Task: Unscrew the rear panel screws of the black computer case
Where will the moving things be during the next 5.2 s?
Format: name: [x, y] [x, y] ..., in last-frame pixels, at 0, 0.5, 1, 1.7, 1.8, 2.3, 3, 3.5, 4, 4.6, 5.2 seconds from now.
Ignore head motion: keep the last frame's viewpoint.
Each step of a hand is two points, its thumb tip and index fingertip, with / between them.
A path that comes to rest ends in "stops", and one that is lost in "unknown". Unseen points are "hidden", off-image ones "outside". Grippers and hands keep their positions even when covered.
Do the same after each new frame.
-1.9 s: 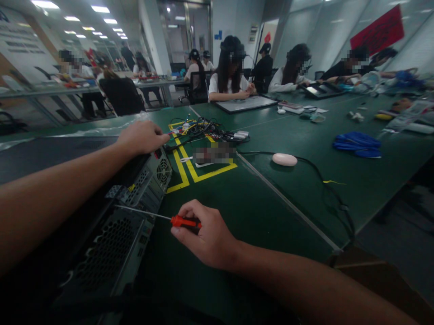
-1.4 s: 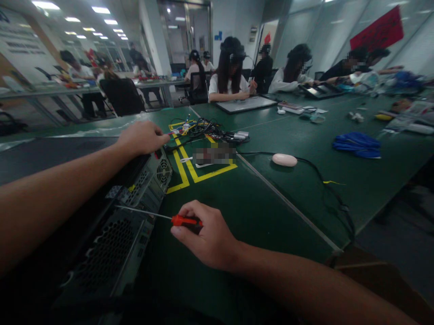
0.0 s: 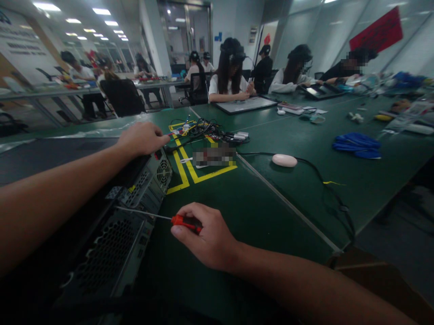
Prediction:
screwdriver with orange and black handle: [174, 219] [174, 221] [174, 221] [173, 222] [173, 222] [174, 221] [173, 222] [173, 221] [174, 220] [179, 214] [181, 206]
right hand: [164, 231]/[174, 225] [164, 238]/[175, 221] [167, 233]/[177, 224] [159, 240]/[175, 223] [161, 238]/[177, 224] [162, 235]/[178, 225] [166, 238]/[175, 221] [168, 232]/[177, 224] [168, 226]/[172, 229] [172, 227]/[183, 216] [167, 227]/[186, 205]

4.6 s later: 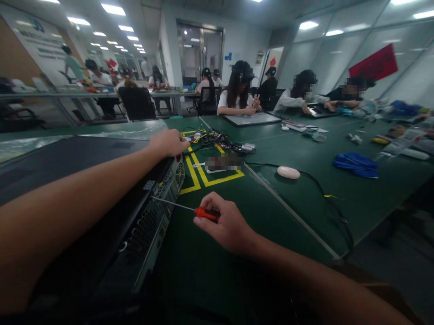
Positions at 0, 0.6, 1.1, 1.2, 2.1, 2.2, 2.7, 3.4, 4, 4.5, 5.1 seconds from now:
right hand: [191, 222]/[200, 213] [188, 221]/[203, 203] [183, 224]/[197, 212] [187, 224]/[195, 215] [188, 224]/[196, 216] [189, 223]/[196, 218] [190, 217]/[191, 221] [188, 224]/[196, 217] [189, 217]/[190, 221] [187, 224]/[196, 217] [187, 221]/[193, 220]

